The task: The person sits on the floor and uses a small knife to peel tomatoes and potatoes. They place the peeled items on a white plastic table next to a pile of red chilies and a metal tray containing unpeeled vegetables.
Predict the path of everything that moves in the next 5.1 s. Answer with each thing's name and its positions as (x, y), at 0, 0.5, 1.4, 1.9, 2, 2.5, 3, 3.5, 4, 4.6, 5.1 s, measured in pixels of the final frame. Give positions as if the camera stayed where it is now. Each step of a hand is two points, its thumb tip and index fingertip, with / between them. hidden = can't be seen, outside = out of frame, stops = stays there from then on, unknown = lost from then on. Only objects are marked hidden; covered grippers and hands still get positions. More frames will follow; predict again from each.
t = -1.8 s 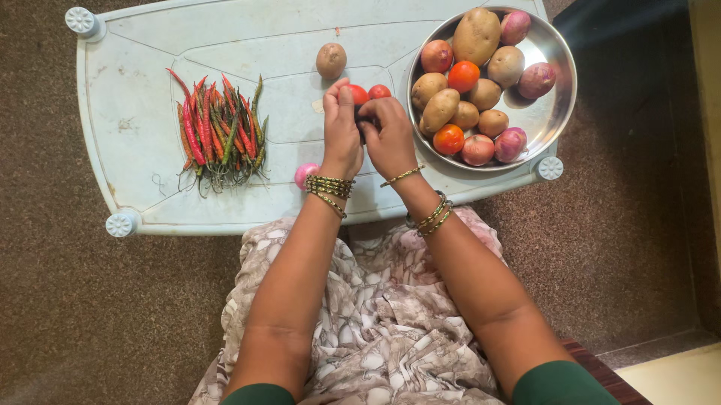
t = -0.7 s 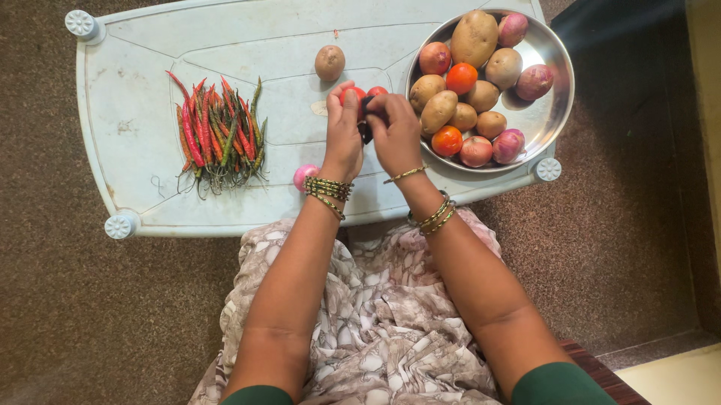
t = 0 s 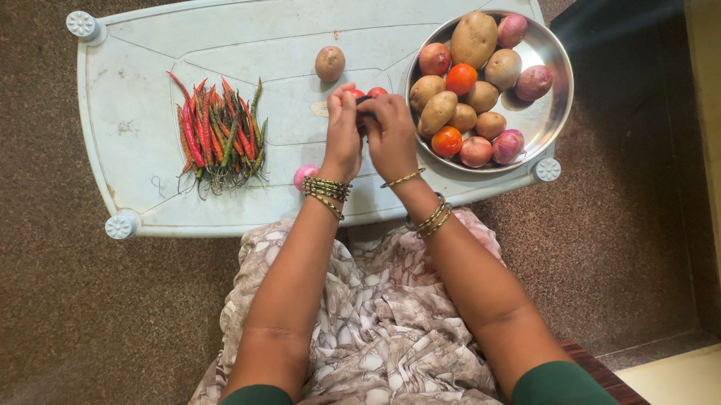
red tomato: (354, 98) (354, 99) (355, 100) (375, 113) (375, 114) (356, 100) (358, 107) (361, 111) (370, 115) (354, 98) (365, 114)
small black cloth: (363, 109) (362, 116) (361, 126) (391, 113) (389, 110) (360, 108) (374, 114) (370, 111) (372, 133) (362, 109) (380, 122)
left hand: (345, 93)/(354, 85) (364, 99)/(380, 95) (338, 92)/(349, 87) (364, 102)/(374, 97) (366, 105)/(373, 97) (338, 93)/(354, 89) (336, 89)/(355, 88) (343, 92)/(355, 93) (354, 95)/(371, 98) (340, 95)/(347, 94) (350, 99)/(366, 93)
right hand: (368, 119)/(365, 109) (378, 107)/(377, 99) (364, 129)/(368, 119) (390, 99)/(384, 93) (390, 98)/(385, 91) (363, 124)/(359, 116) (384, 120)/(381, 114) (375, 115)/(373, 106) (384, 105)/(379, 98) (365, 122)/(365, 112) (380, 107)/(377, 98)

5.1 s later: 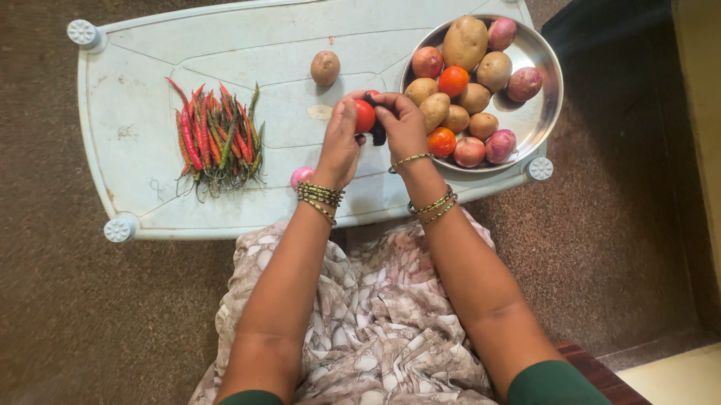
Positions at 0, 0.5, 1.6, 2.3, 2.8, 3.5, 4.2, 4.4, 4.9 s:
red tomato: (362, 116) (373, 123) (378, 119) (378, 121) (352, 108) (358, 116) (375, 123) (370, 123) (348, 110)
small black cloth: (377, 124) (381, 128) (388, 132) (393, 127) (354, 124) (370, 114) (386, 127) (382, 127) (351, 123)
left hand: (347, 101)/(363, 95) (361, 103)/(371, 106) (376, 112)/(381, 102) (375, 115)/(374, 104) (335, 100)/(345, 96) (342, 104)/(358, 101) (363, 107)/(373, 108) (366, 113)/(370, 106) (325, 103)/(344, 97)
right hand: (377, 109)/(374, 100) (386, 137)/(383, 116) (393, 139)/(394, 130) (395, 108)/(386, 108) (358, 134)/(357, 127) (372, 120)/(370, 109) (386, 109)/(379, 106) (388, 108)/(378, 106) (352, 137)/(352, 132)

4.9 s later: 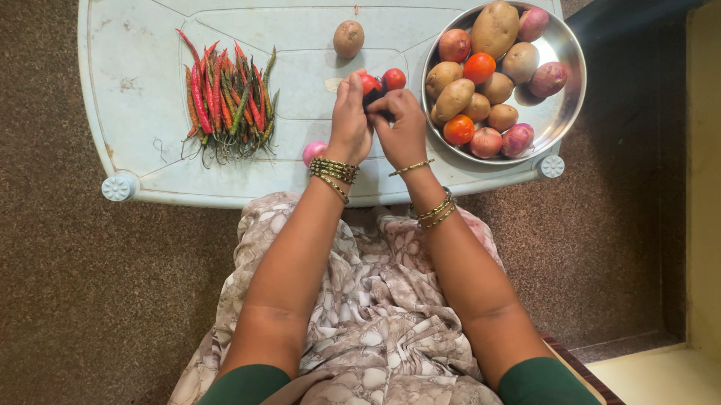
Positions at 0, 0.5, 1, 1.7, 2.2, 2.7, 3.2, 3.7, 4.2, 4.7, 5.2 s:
red tomato: (370, 87) (389, 98) (368, 83) (385, 98) (363, 86) (385, 97) (385, 97) (386, 97) (363, 83) (390, 99) (365, 82)
small black cloth: (373, 100) (400, 91) (371, 96) (396, 95) (370, 100) (395, 92) (381, 82) (398, 95) (371, 96) (401, 93) (372, 89)
left hand: (347, 76)/(366, 72) (373, 82)/(389, 80) (349, 72)/(367, 70) (383, 86)/(385, 81) (343, 77)/(361, 72) (374, 86)/(378, 81) (355, 75)/(375, 77) (384, 85)/(381, 80) (350, 74)/(355, 71) (380, 85)/(390, 80) (352, 75)/(365, 71)
right hand: (372, 116)/(373, 111) (407, 92)/(406, 82) (374, 110)/(371, 102) (404, 88)/(395, 82) (376, 114)/(378, 104) (400, 94)/(396, 83) (379, 106)/(372, 90) (404, 92)/(393, 82) (374, 107)/(377, 96) (406, 88)/(402, 81) (377, 103)/(376, 95)

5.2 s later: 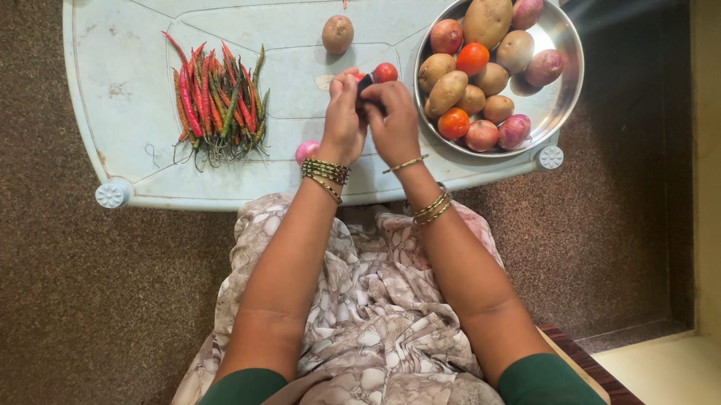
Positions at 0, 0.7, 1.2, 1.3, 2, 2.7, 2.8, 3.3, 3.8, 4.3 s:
red tomato: (357, 82) (377, 95) (359, 85) (358, 85) (364, 92) (375, 95) (376, 96) (362, 80) (381, 100) (367, 99)
small black cloth: (364, 90) (389, 101) (362, 101) (362, 100) (379, 91) (389, 106) (388, 107) (365, 86) (391, 101) (375, 83)
left hand: (344, 76)/(358, 71) (366, 80)/(367, 79) (338, 75)/(353, 67) (338, 74)/(355, 67) (350, 76)/(364, 74) (350, 74)/(378, 80) (350, 75)/(378, 81) (335, 71)/(369, 76) (372, 83)/(375, 81) (343, 75)/(370, 74)
right hand: (369, 104)/(368, 96) (394, 85)/(386, 81) (362, 113)/(365, 106) (367, 109)/(371, 102) (380, 99)/(381, 88) (390, 90)/(386, 86) (391, 89)/(386, 84) (364, 106)/(360, 95) (399, 86)/(391, 83) (374, 98)/(371, 85)

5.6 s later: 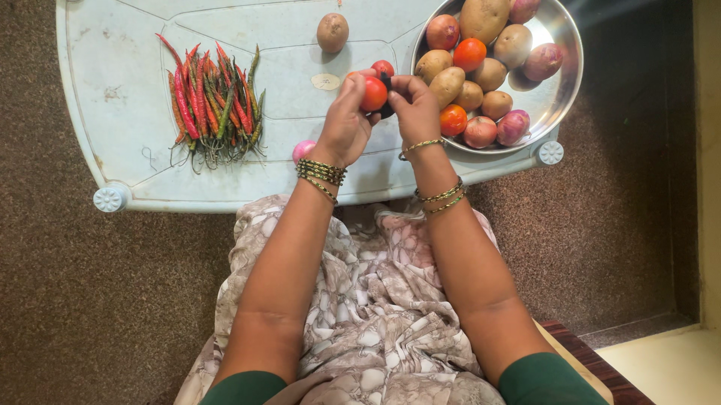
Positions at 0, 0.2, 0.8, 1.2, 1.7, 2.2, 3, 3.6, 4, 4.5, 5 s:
red tomato: (372, 93) (366, 90) (377, 96) (355, 80) (372, 98) (363, 99) (360, 82) (374, 97) (373, 110) (371, 127) (365, 125)
small black cloth: (386, 96) (380, 96) (389, 96) (361, 91) (381, 96) (369, 83) (363, 88) (385, 99) (370, 73) (368, 105) (352, 106)
left hand: (355, 77)/(372, 74) (354, 76)/(359, 71) (366, 84)/(378, 74) (340, 73)/(354, 68) (357, 79)/(372, 75) (349, 79)/(356, 76) (345, 72)/(358, 72) (369, 85)/(367, 81) (320, 75)/(362, 77) (366, 115)/(362, 109) (333, 104)/(350, 100)
right hand: (390, 92)/(388, 81) (384, 91)/(383, 76) (392, 90)/(388, 80) (364, 106)/(363, 93) (386, 84)/(380, 77) (372, 95)/(371, 84) (364, 97)/(363, 88) (391, 76)/(379, 81) (350, 105)/(344, 92) (380, 96)/(365, 98) (348, 116)/(350, 91)

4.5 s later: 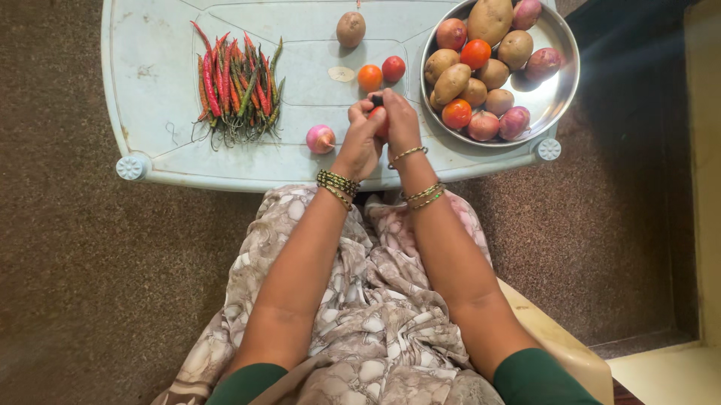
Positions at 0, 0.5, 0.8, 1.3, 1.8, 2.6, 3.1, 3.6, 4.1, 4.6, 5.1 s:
red tomato: (380, 121) (374, 119) (371, 118) (381, 111) (392, 103) (384, 106) (381, 106) (377, 106) (378, 112) (365, 106) (375, 119)
small black cloth: (377, 102) (363, 101) (370, 96) (362, 90) (394, 81) (380, 84) (372, 85) (376, 81) (389, 87) (403, 94) (392, 100)
left hand: (376, 110)/(372, 105) (345, 98)/(360, 97) (366, 108)/(374, 101) (344, 84)/(360, 79) (383, 93)/(386, 86) (376, 91)/(373, 91) (355, 78)/(370, 79) (367, 87)/(372, 87) (356, 83)/(386, 86) (384, 90)/(377, 82) (389, 91)/(393, 96)
right hand: (389, 93)/(375, 95) (359, 110)/(362, 86) (383, 91)/(366, 91) (361, 100)/(361, 79) (406, 71)/(392, 72) (394, 75)/(376, 75) (371, 90)/(367, 72) (390, 77)/(374, 75) (383, 80)/(369, 78) (413, 83)/(406, 57) (401, 81)/(382, 71)

